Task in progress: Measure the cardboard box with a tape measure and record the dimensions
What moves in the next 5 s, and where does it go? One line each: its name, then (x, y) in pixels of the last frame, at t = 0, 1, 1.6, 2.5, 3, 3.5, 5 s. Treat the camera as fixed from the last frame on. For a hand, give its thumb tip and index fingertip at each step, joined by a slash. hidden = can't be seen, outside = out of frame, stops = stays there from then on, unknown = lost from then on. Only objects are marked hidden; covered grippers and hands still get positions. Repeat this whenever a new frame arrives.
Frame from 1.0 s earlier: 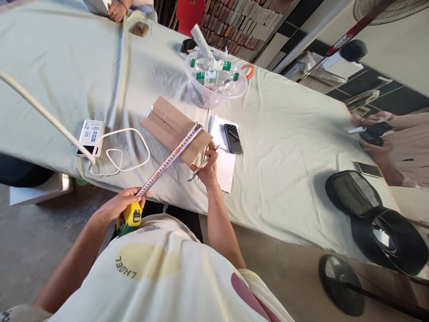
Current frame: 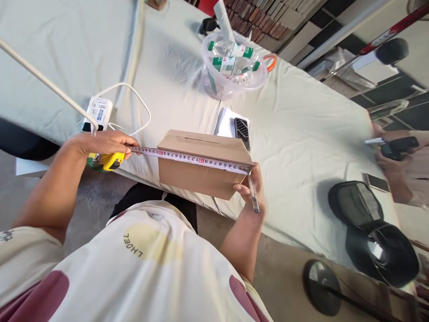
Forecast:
brown cardboard box: (204, 165) (201, 119) (183, 108) (185, 102) stops
yellow and green tape measure: (109, 160) (145, 194) (145, 190) (189, 187) stops
clear pen with black cap: (253, 191) (233, 158) (201, 155) (229, 186) stops
left hand: (131, 152)/(135, 157) (162, 179)/(162, 180) (157, 177)/(158, 175) (202, 176)/(209, 173) stops
right hand: (233, 184)/(242, 169) (225, 143)/(230, 152) (195, 146)/(206, 143) (218, 170)/(214, 175) stops

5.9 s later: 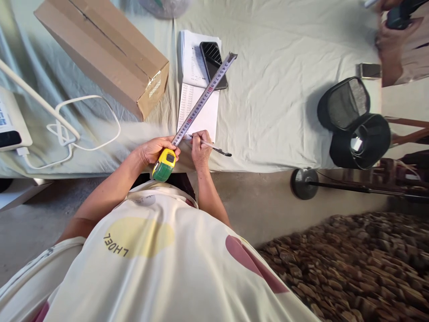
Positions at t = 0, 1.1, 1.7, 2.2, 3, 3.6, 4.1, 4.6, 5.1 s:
brown cardboard box: (106, 54) (106, 54) (106, 54) (118, 68) (113, 61) (135, 147) (160, 165) (154, 94) (122, 35)
yellow and green tape measure: (164, 165) (156, 172) (108, 205) (97, 209) (81, 224) (32, 237) (37, 212) (112, 225) (106, 204)
clear pen with black cap: (210, 146) (226, 149) (189, 119) (152, 112) (163, 134) (201, 143) (228, 171) (216, 129) (184, 95)
left hand: (175, 150)/(187, 141) (167, 156)/(174, 150) (116, 186)/(122, 179) (104, 186)/(109, 182) (89, 198)/(98, 192) (63, 214)/(79, 204) (70, 193)/(84, 190) (124, 201)/(132, 193) (116, 181)/(120, 175)
right hand: (196, 133)/(193, 140) (221, 131)/(210, 131) (180, 104)/(182, 105) (133, 119)/(156, 98) (143, 131)/(174, 107) (173, 157)/(190, 130) (200, 178)/(212, 148) (197, 129)/(205, 124) (163, 88)/(180, 84)

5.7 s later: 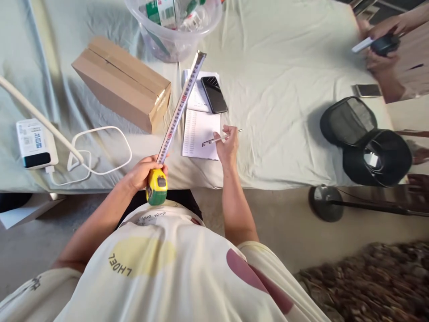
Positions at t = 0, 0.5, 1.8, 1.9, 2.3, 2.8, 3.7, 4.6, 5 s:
yellow and green tape measure: (157, 186) (176, 177) (170, 179) stops
clear pen with black cap: (220, 138) (224, 154) (210, 174) (210, 174) (214, 174) (216, 172) (210, 160) stops
left hand: (163, 168)/(170, 156) (183, 161)/(187, 154) (180, 164)/(187, 154) (180, 163)/(187, 155) (180, 164)/(187, 154) (179, 165)/(188, 156) stops
right hand: (213, 134)/(220, 129) (217, 152)/(224, 147) (205, 166)/(206, 166) (205, 165)/(205, 166) (210, 164)/(210, 163) (202, 159)/(198, 156) (191, 156)/(191, 158) stops

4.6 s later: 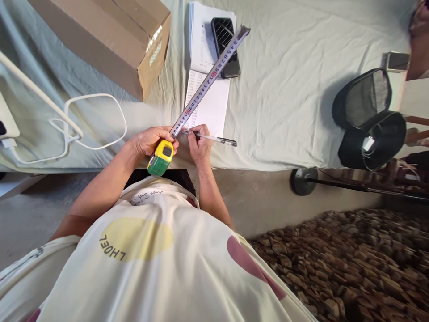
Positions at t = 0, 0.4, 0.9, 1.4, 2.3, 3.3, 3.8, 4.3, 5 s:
clear pen with black cap: (211, 138) (211, 137) (214, 139) (213, 138) (215, 139) (227, 143) (222, 146) (218, 147) (216, 144)
right hand: (189, 131)/(189, 135) (189, 131)/(189, 135) (192, 131)/(192, 135) (191, 130)/(190, 136) (193, 130)/(193, 136) (207, 130)/(204, 133) (205, 132)/(201, 134) (199, 135)/(198, 134) (196, 133)/(195, 136)

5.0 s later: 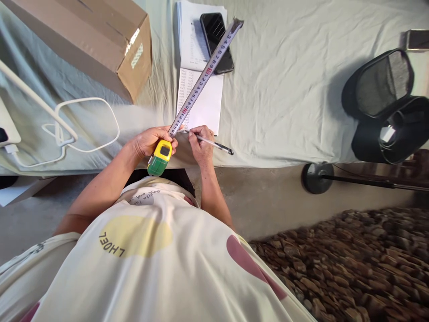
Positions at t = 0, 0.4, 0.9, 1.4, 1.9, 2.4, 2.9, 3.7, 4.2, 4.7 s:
yellow and green tape measure: (160, 158) (160, 158) (160, 159) (160, 158) (160, 159) (160, 159) (160, 159) (151, 159) stops
clear pen with black cap: (210, 142) (211, 143) (211, 142) (211, 143) (214, 143) (213, 143) (212, 143) (230, 143) (228, 144) (221, 149)
left hand: (171, 142)/(186, 132) (171, 143)/(186, 132) (170, 143)/(186, 132) (171, 143)/(186, 132) (170, 143)/(185, 133) (170, 144)/(185, 132) (170, 144)/(185, 132) (163, 141)/(176, 133) (163, 140)/(173, 126) (165, 144)/(173, 136)
right hand: (189, 132)/(189, 134) (192, 132)/(191, 136) (192, 132)/(191, 137) (193, 131)/(191, 136) (195, 133)/(193, 136) (194, 133)/(192, 136) (195, 132)/(194, 136) (219, 129)/(212, 134) (216, 130)/(209, 132) (213, 132)/(211, 129)

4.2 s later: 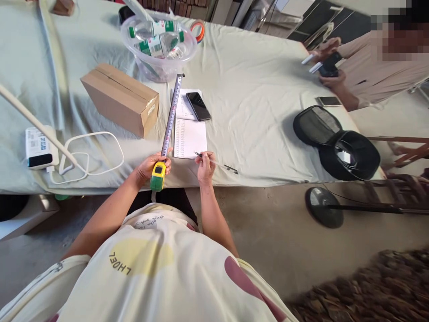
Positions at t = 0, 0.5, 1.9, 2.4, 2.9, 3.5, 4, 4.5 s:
yellow and green tape measure: (158, 175) (157, 176) (181, 137) (179, 136) (180, 137) (180, 136) (180, 136) (180, 145)
clear pen with black cap: (217, 163) (213, 167) (216, 121) (214, 122) (213, 122) (213, 122) (212, 121) (220, 116)
left hand: (167, 159)/(175, 151) (169, 162)/(175, 157) (185, 123)/(191, 118) (185, 123)/(191, 118) (185, 122)/(190, 117) (185, 122)/(190, 116) (185, 122)/(190, 116) (194, 128)/(203, 130)
right hand: (206, 153)/(202, 156) (204, 154)/(202, 153) (199, 116)/(199, 119) (197, 119)/(198, 121) (196, 116)/(197, 122) (196, 117)/(197, 122) (197, 117)/(198, 121) (205, 107)/(209, 113)

